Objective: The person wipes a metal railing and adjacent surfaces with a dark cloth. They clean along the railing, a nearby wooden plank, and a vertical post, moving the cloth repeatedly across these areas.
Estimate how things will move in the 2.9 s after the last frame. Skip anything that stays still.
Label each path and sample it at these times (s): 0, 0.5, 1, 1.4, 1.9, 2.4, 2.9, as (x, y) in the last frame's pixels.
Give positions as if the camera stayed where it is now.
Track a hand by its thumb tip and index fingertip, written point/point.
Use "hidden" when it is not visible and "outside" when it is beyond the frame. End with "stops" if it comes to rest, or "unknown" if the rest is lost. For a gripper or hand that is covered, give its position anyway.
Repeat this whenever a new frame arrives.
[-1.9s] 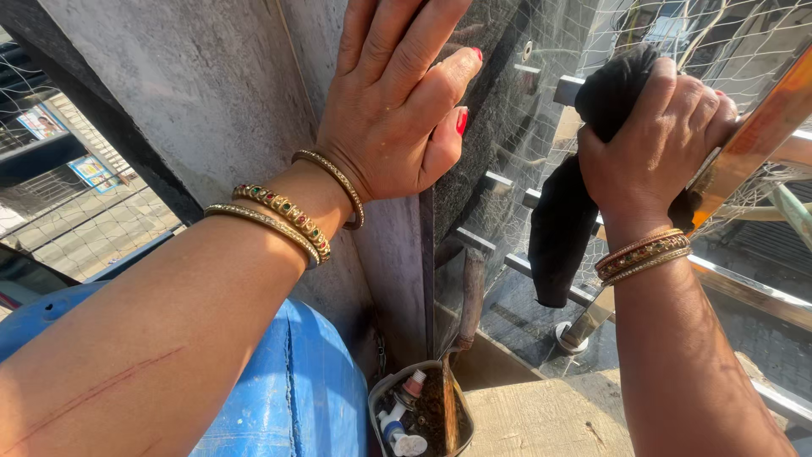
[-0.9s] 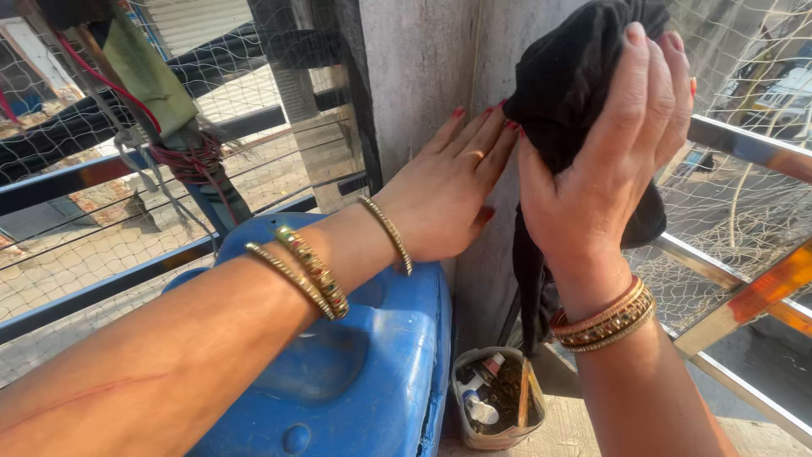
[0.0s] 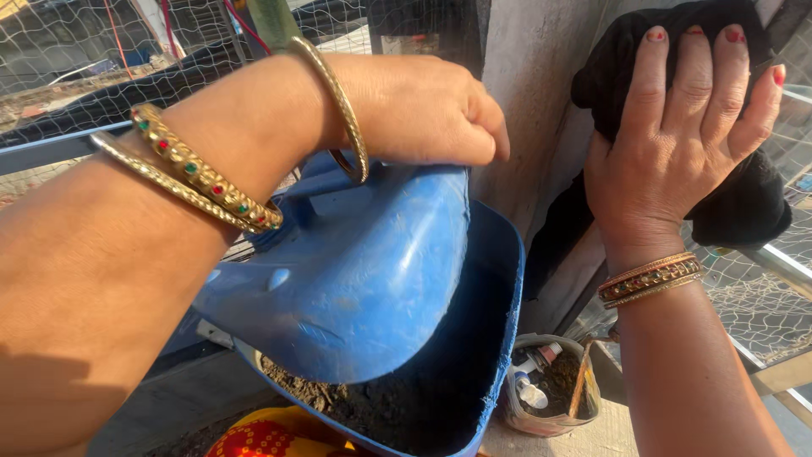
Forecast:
black cloth: (647, 108) (604, 104) (597, 98) (600, 87) (609, 94) (570, 121) (564, 129)
blue plastic planter lid: (349, 260) (235, 190) (202, 159) (200, 161) (195, 119) (237, 121) (237, 121)
left hand: (480, 151)/(501, 157) (299, 68)/(361, 39) (194, 29)/(215, 10) (237, 77)/(235, 55) (337, 140)/(318, 96) (372, 243)/(375, 223) (364, 233)/(379, 221)
right hand: (641, 128)/(656, 65) (599, 144)/(626, 83) (598, 143)/(626, 80) (606, 129)/(647, 62) (584, 130)/(614, 88) (554, 146)/(594, 89) (543, 162)/(598, 84)

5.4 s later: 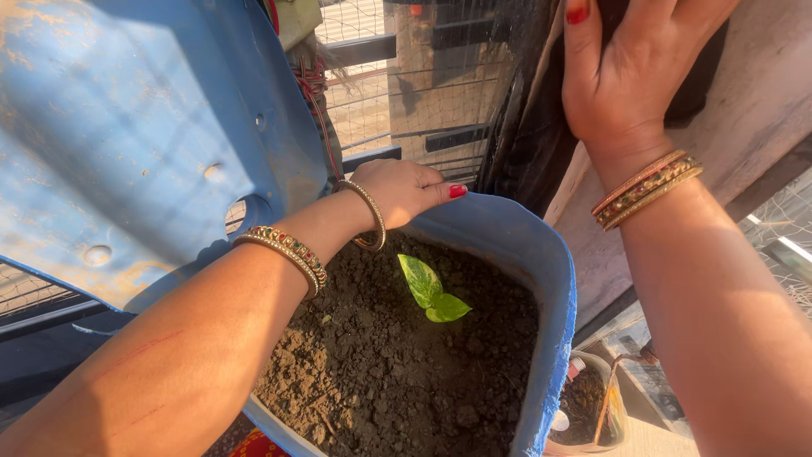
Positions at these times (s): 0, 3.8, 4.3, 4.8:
black cloth: (660, 57) hidden outside outside
left hand: (462, 192)/(437, 204) (693, 115)/(723, 57) (679, 127)/(715, 71) outside

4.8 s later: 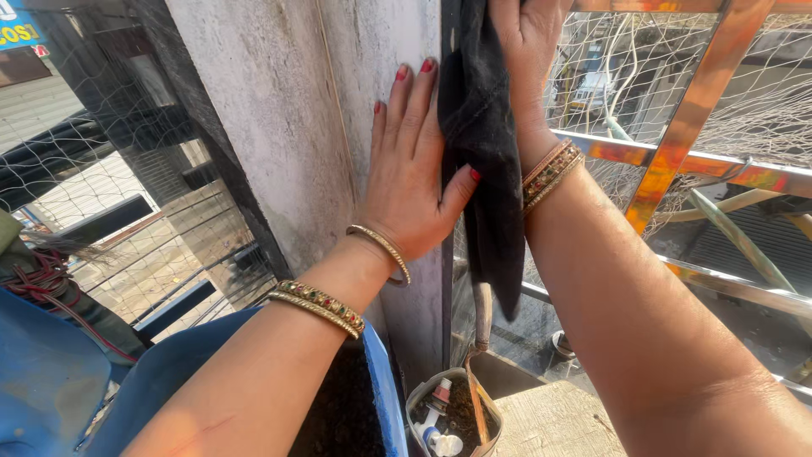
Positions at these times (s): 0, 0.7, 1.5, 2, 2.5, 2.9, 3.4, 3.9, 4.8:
black cloth: (485, 127) (482, 129) (496, 124) (483, 128) (515, 152) (508, 144) (530, 149) (561, 219) (560, 217)
left hand: (468, 170)/(437, 78) (480, 148)/(443, 71) (468, 147)/(437, 71) (474, 157)/(438, 68) (460, 159)/(435, 77) (462, 156)/(442, 76) (458, 155)/(436, 75) stops
right hand: outside (474, 173)/(535, 101) (486, 142)/(512, 112) (524, 61)/(537, 44) (508, 157)/(539, 109) (518, 82)/(520, 82) (522, 157)/(550, 99) (556, 253)/(556, 203) (554, 247)/(562, 199)

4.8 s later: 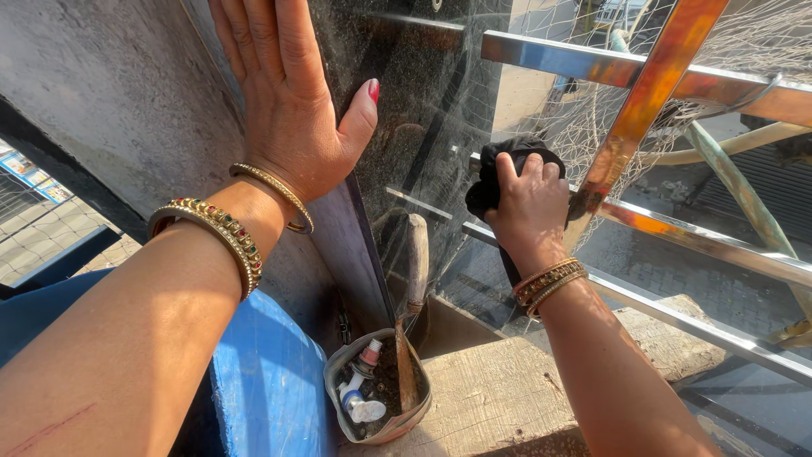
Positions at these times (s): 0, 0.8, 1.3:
right hand: (489, 214)/(500, 160) (499, 208)/(513, 167) (503, 211)/(515, 166)

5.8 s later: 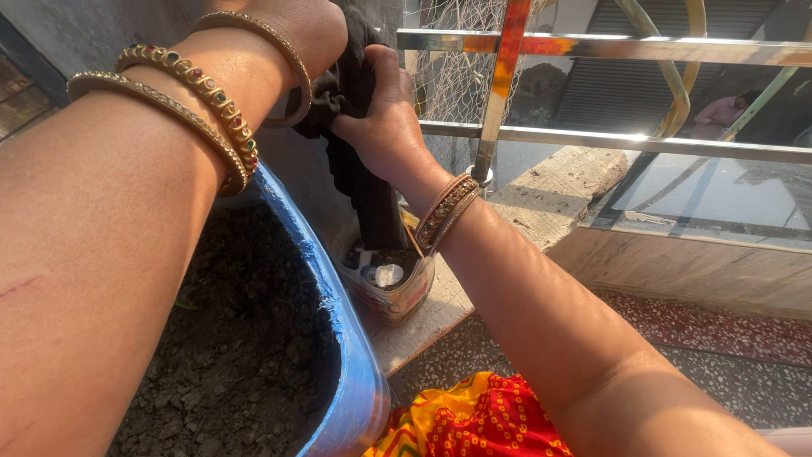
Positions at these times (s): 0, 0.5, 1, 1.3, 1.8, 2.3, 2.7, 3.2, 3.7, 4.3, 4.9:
black cloth: (349, 114) (387, 136) (514, 178) (525, 190) (493, 170) (449, 181) (395, 216) (397, 200) (404, 198) (401, 191) (417, 180)
right hand: (332, 120)/(368, 43) (386, 135)/(380, 72) (519, 136)/(523, 101) (522, 133)/(535, 97) (485, 175)/(495, 136) (447, 188)/(449, 149) (403, 236)/(383, 214) (402, 206)/(393, 189) (406, 225)/(397, 200) (407, 195)/(399, 179) (422, 189)/(421, 166)

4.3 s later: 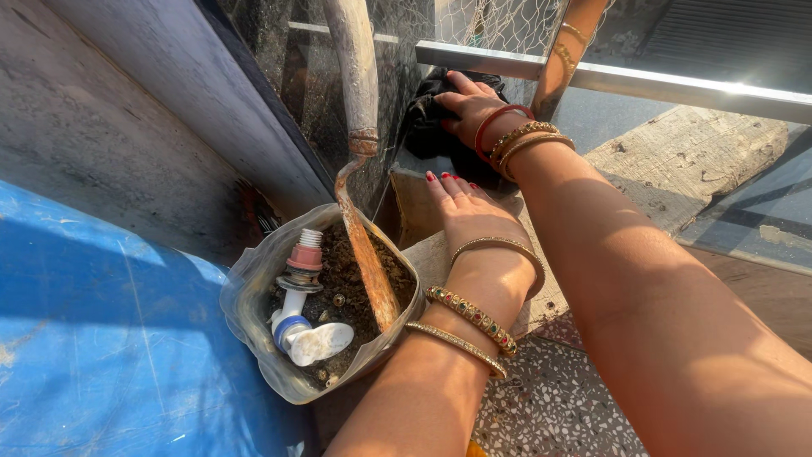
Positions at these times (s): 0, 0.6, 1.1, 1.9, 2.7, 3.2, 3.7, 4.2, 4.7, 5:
black cloth: (438, 121) (466, 104) (470, 124) (459, 116) (454, 94) (440, 135) (605, 149) (744, 190) (749, 178) (745, 186)
left hand: (517, 252)/(479, 191) (518, 260)/(475, 176) (535, 282)/(477, 175) (521, 272)/(480, 182) (518, 248)/(478, 179) (521, 285)/(459, 186) (515, 247)/(477, 167) (502, 278)/(487, 173) (514, 253)/(512, 185) (548, 289)/(516, 189)
right hand: (446, 127)/(436, 100) (472, 120)/(475, 82) (474, 171)/(458, 143) (454, 156)/(448, 123) (458, 104)/(462, 68) (458, 169)/(441, 141) (624, 167)/(640, 127) (709, 199)/(741, 170) (716, 194)/(752, 167) (710, 202)/(744, 177)

